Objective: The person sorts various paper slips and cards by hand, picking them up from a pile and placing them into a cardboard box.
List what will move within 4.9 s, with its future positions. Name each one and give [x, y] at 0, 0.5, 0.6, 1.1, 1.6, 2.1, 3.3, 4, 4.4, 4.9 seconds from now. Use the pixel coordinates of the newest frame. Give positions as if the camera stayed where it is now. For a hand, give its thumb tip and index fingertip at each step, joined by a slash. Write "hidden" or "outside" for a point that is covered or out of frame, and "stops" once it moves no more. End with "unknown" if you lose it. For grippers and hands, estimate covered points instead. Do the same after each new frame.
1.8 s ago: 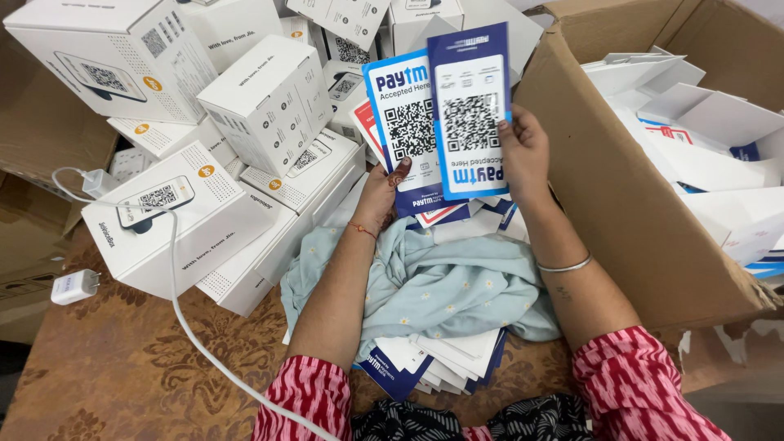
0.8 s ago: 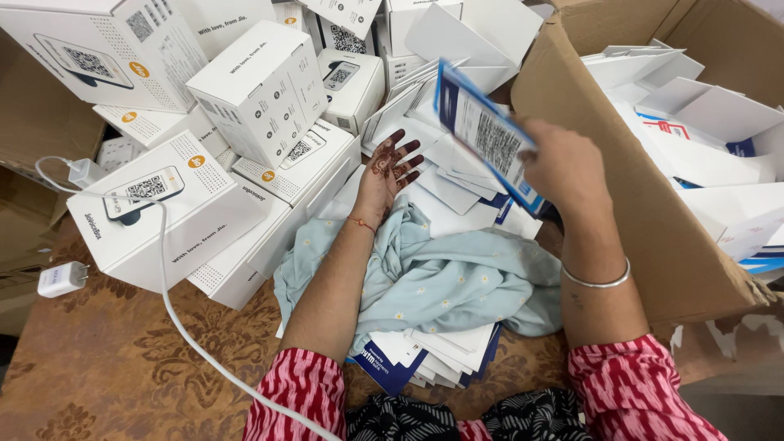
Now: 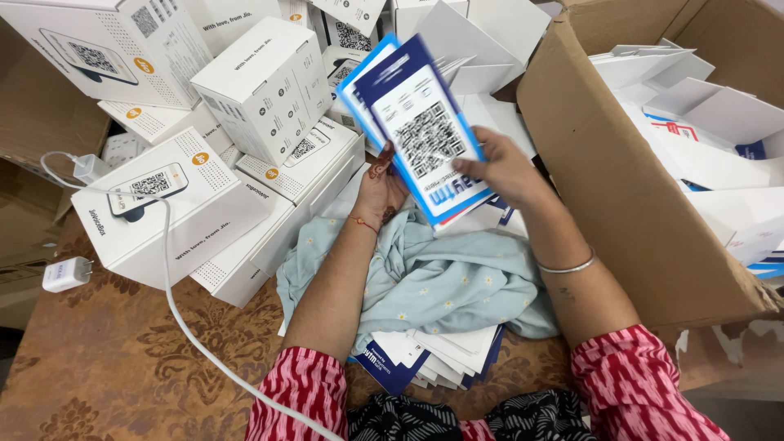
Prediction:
stack of Paytm QR cards: [419, 132] [350, 143] [343, 143] [347, 141] [361, 148] [365, 147] [363, 151] [366, 152] [368, 152] [380, 168]
few Paytm QR cards: hidden hidden hidden hidden [489, 150] [461, 71] hidden hidden hidden hidden
fanned bunch of Paytm QR cards: hidden hidden hidden hidden hidden hidden hidden hidden [460, 162] [430, 115]
left hand: [385, 142]/[406, 132] [363, 150]/[377, 112] [361, 149]/[366, 111] [343, 147]/[364, 113] [347, 138]/[377, 122] [345, 135]/[378, 119] [337, 138]/[380, 122] [343, 140]/[381, 123] [346, 135]/[382, 120] [352, 137]/[371, 123]
right hand: [453, 165]/[449, 144] [469, 135]/[437, 161] [473, 136]/[434, 166] [460, 157]/[490, 139] [478, 185]/[492, 175] [489, 127]/[518, 98] outside [492, 179]/[503, 147] [482, 177]/[480, 170] [484, 131]/[499, 119]

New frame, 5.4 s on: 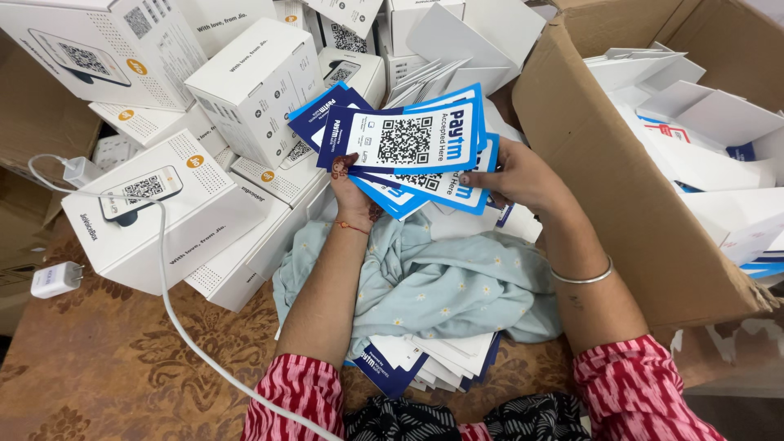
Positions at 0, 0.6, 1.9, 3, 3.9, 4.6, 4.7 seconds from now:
stack of Paytm QR cards: [374, 153] [413, 174] [397, 173] [471, 109] [360, 155] [377, 152] [380, 156]
fanned bunch of Paytm QR cards: [407, 141] [419, 180] [403, 178] hidden hidden hidden hidden
left hand: [352, 157]/[363, 141] [368, 151]/[379, 145] [360, 144]/[376, 135] [368, 145]/[373, 117] [356, 157]/[370, 116] [399, 170]/[407, 130] [397, 176]/[400, 130]
right hand: [462, 182]/[467, 164] [463, 179]/[463, 158] [436, 178]/[446, 168] [507, 140]/[523, 129] [472, 139]/[440, 160] [462, 161]/[445, 152] [469, 159]/[447, 147]

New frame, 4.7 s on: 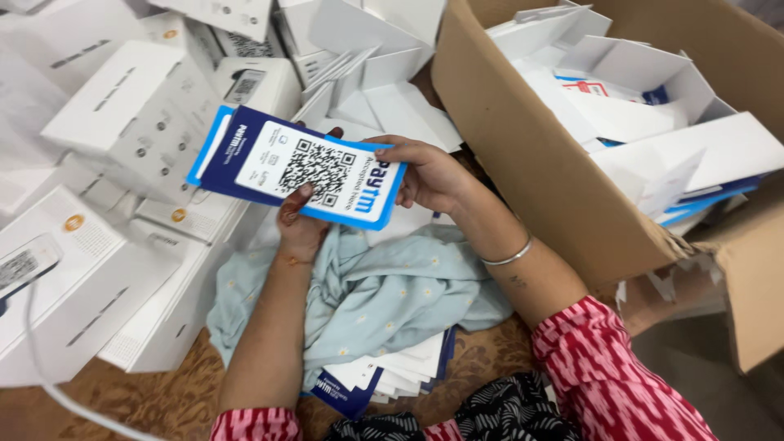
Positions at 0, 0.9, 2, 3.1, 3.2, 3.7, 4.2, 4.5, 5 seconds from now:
stack of Paytm QR cards: [300, 168] [616, 126] stops
Paytm QR card: hidden hidden hidden [276, 155] [278, 154] [277, 155] [289, 153] [322, 146] [612, 71]
white folded insert with green and red label: hidden [386, 130] [386, 130] [401, 124] [402, 124] [384, 94] [390, 124] [400, 120] [400, 120]
left hand: [313, 191]/[308, 140] [305, 172]/[319, 131] [276, 162]/[285, 141] [280, 168]/[316, 149] [273, 172]/[311, 147] [262, 167]/[304, 142] [280, 168]/[320, 144] [303, 170]/[323, 150] [307, 160]/[347, 152]
right hand: [381, 158]/[359, 148] [549, 36]/[517, 39] [378, 194]/[375, 165] [394, 169]/[427, 140] [397, 168]/[428, 140] [411, 131]/[441, 102] [384, 180]/[399, 137] [361, 182]/[361, 178] [595, 67]/[613, 53]

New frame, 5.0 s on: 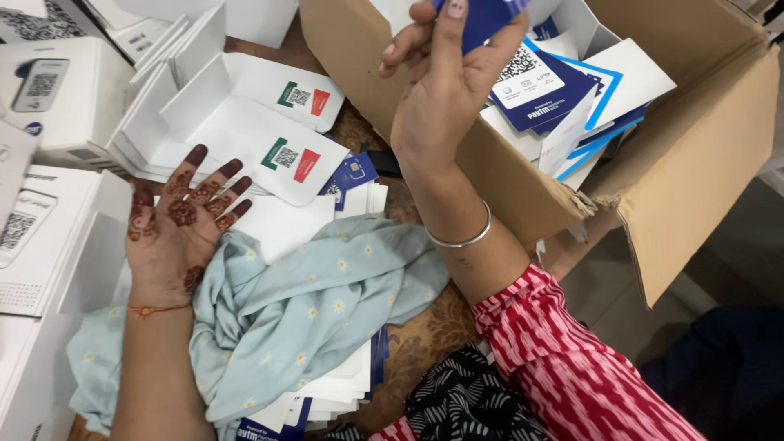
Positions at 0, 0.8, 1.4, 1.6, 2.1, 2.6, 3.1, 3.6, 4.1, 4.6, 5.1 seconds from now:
Paytm QR card: [480, 15] [535, 91] stops
black plastic clip: [383, 162] [383, 162] [281, 161] [222, 160] [165, 184] [193, 177] [204, 188] outside [444, 26] stops
small dark blue cards: [353, 173] [353, 173] [353, 173] [353, 173] [353, 173] [353, 173] [353, 173] [353, 173] [353, 173] [353, 173] [330, 172]
left hand: [134, 178]/[207, 150] [134, 180]/[211, 158] [155, 183]/[216, 158] [188, 183]/[216, 149] [149, 168]/[176, 154] [178, 181]/[210, 151] [204, 200]/[209, 150] [245, 215]/[233, 159] [246, 204]/[241, 162] stops
right hand: [460, 11]/outside [334, 65]/[326, 42] [356, 117]/[352, 117] [260, 156]/[217, 136] [204, 195]/[202, 167] [236, 141]/[248, 167] [226, 148]/[220, 161] outside [326, 113]/[333, 80] [356, 183]/[328, 154] [353, 175]/[338, 144]

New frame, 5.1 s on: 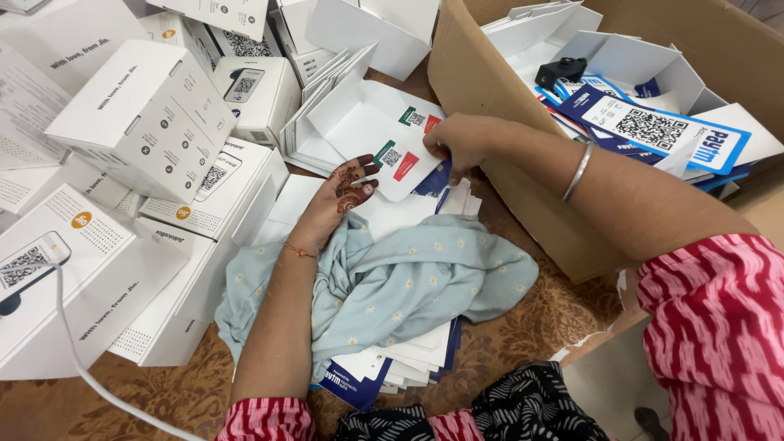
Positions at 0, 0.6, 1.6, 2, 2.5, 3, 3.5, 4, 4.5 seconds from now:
small dark blue cards: [435, 179] [411, 102] [293, 151] [301, 165] [221, 178] [229, 185] [240, 195] [260, 185] [336, 176]
small Paytm QR card: hidden [380, 125] [301, 169] [320, 163] [246, 197] [255, 204] [266, 214] [280, 190] [347, 192]
light blue floral cloth: [392, 279] [392, 279] [392, 279] [392, 279] [369, 273] [403, 209] [364, 248] [381, 274] [381, 274]
left hand: [372, 189]/[371, 159] [372, 190]/[367, 155] [285, 156]/[298, 133] [291, 146]/[295, 115] [195, 143]/[227, 150] [354, 196]/[375, 157] [206, 167]/[204, 98] [244, 168]/[238, 145] [326, 158]/[327, 129]
right hand: [454, 186]/[446, 158] [418, 117]/[408, 90] [351, 311]/[342, 277] [390, 186]/[397, 181] [356, 299]/[323, 247] [403, 173]/[410, 124] [346, 263]/[329, 215] [366, 200]/[357, 170] [366, 175]/[363, 180]

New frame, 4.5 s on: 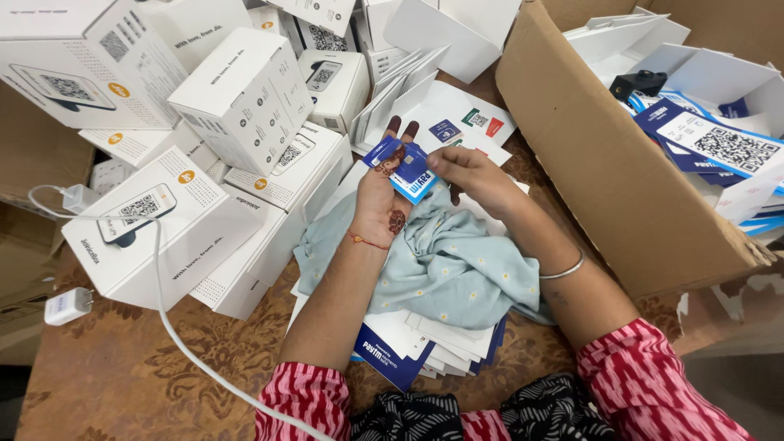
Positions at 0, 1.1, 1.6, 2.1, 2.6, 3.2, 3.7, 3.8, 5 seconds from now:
small dark blue cards: [404, 163] [677, 145] stops
small Paytm QR card: [410, 180] [401, 164] [362, 148] [366, 153] [438, 162] [719, 105] [719, 105] [719, 105] hidden
light blue floral cloth: [441, 263] [441, 263] [426, 216] [419, 229] [450, 252] [450, 252] [465, 214] [459, 210] [406, 180]
small dark blue square sticker: [445, 130] [445, 130] [445, 130] [445, 130] hidden hidden [430, 126] [426, 114] hidden
left hand: [394, 146]/[398, 119] [360, 146]/[386, 129] [337, 130]/[351, 106] [319, 142]/[361, 88] [385, 133]/[444, 106] [458, 136]/[435, 118] [447, 138]/[430, 125] [438, 123]/[435, 110] [382, 142]/[432, 135]
right hand: [432, 165]/[426, 171] [421, 172]/[417, 157] [446, 201]/[425, 154] [421, 239]/[393, 202] [451, 179]/[451, 178] [598, 83]/[605, 60] [508, 241]/[513, 217] [513, 205]/[514, 202] [426, 180]/[428, 135]

